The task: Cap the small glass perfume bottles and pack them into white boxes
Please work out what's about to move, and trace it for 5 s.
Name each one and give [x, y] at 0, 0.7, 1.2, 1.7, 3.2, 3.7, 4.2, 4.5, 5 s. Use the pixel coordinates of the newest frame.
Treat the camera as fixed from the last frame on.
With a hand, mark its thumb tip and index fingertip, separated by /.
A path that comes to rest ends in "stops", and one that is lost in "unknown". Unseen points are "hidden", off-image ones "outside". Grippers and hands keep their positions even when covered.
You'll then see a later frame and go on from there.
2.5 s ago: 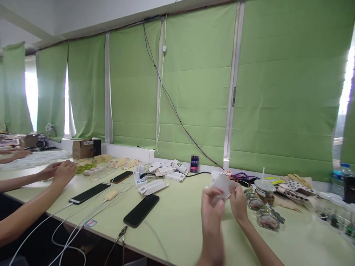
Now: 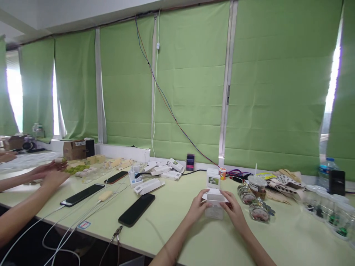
white cardboard perfume box: [214, 203] [208, 202] [212, 212] [211, 210] [212, 208] [212, 203] stops
round green glass perfume bottle: hidden hidden hidden hidden hidden hidden hidden [236, 203] [242, 212]
left hand: [211, 204]/[210, 192] [212, 222]/[221, 227] [211, 211]/[207, 202] [205, 208]/[204, 191] [209, 204]/[209, 190] [210, 208]/[200, 186] [205, 208]/[196, 185] [206, 208]/[197, 185] [235, 232]/[240, 213]
right hand: [221, 200]/[219, 192] [227, 210]/[225, 203] [225, 206]/[220, 204] [218, 207]/[216, 197] [254, 196]/[251, 193] [262, 197]/[259, 199] unknown

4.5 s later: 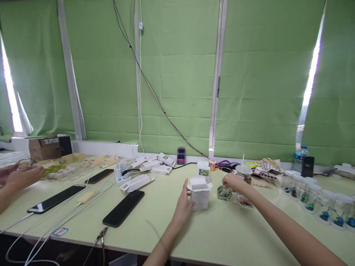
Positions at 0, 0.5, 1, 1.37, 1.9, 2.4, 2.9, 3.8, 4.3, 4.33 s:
round green glass perfume bottle: [224, 193] [230, 201] [230, 202] [232, 216] [225, 210] stops
small silver spray collar: hidden hidden hidden hidden hidden [253, 207] [250, 213] [247, 213] [248, 207] [248, 207]
left hand: [196, 201]/[187, 179] [223, 220]/[228, 203] [232, 208]/[228, 202] [235, 218]/[230, 209] [228, 212]/[226, 203] [228, 215]/[227, 203] stops
right hand: [223, 186]/[225, 184] [241, 181]/[238, 182] [257, 199]/[252, 193] [258, 201]/[255, 199] [253, 207]/[250, 201] [254, 208]/[250, 202] [256, 206]/[249, 202] [248, 213]/[247, 213] [252, 215]/[242, 209] [252, 215]/[242, 209]

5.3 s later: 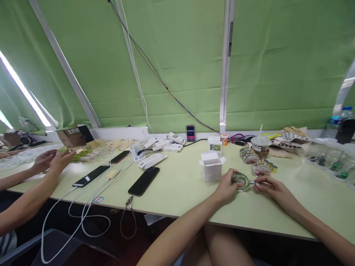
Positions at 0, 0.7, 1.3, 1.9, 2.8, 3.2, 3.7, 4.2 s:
left hand: [242, 186]/[241, 175] [241, 187]/[240, 176] [241, 189]/[239, 179] [242, 190]/[239, 180] [241, 191]/[240, 183] [242, 188]/[237, 179] stops
right hand: [257, 185]/[256, 183] [254, 184]/[252, 182] [253, 186]/[252, 185] [253, 185]/[251, 186] [251, 182]/[256, 192] [258, 177]/[249, 179] [256, 179]/[257, 190] [258, 182]/[250, 176]

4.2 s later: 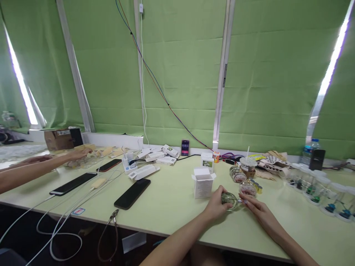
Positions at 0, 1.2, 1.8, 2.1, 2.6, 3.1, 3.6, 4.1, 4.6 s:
small silver spray collar: [240, 202] [241, 203] [241, 205] [241, 203] [242, 204] [241, 202] [236, 195] [231, 193] [231, 193]
left hand: [233, 207]/[228, 197] [233, 210]/[231, 200] [233, 210]/[231, 201] [233, 209]/[230, 200] [234, 210]/[229, 199] [233, 207]/[226, 197] [234, 208]/[222, 195] [236, 215]/[227, 200] [237, 215]/[230, 199]
right hand: [246, 201]/[239, 195] [243, 205]/[240, 202] [242, 204]/[240, 203] [243, 203]/[239, 199] [243, 200]/[244, 210] [241, 194]/[245, 210] [233, 186]/[243, 201] [229, 181]/[240, 197] [254, 194]/[257, 204]

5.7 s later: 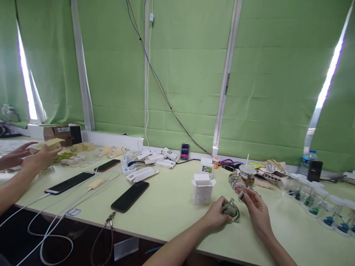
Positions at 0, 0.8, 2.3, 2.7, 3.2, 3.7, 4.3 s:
white cardboard perfume box: [202, 192] [202, 192] [207, 195] stops
round green glass perfume bottle: [230, 211] [231, 212] [207, 189] [207, 192] [208, 188] hidden hidden
small grey perfume cap: [241, 195] [232, 203] hidden hidden hidden hidden hidden
left hand: [233, 221]/[229, 207] [230, 221]/[229, 207] [205, 201]/[203, 187] [206, 197]/[202, 186] [206, 197]/[197, 185] [205, 198]/[203, 188] [204, 198]/[202, 186]
right hand: [244, 195]/[242, 190] [235, 213]/[229, 197] [218, 190]/[209, 183] [213, 192]/[208, 191] [221, 189]/[218, 179] [221, 195]/[217, 187] [217, 188]/[214, 184]

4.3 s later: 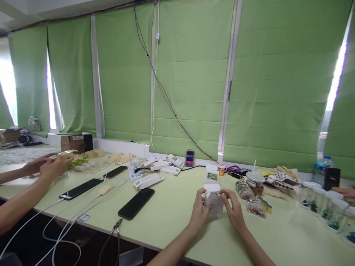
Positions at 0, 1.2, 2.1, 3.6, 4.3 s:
left hand: [211, 206]/[208, 193] [212, 208]/[211, 197] [212, 208]/[214, 198] [212, 204]/[210, 195] [211, 205]/[208, 194]
right hand: [224, 196]/[220, 192] [219, 188]/[222, 196] [222, 191]/[221, 184] [222, 195]/[217, 195] [223, 195]/[216, 195]

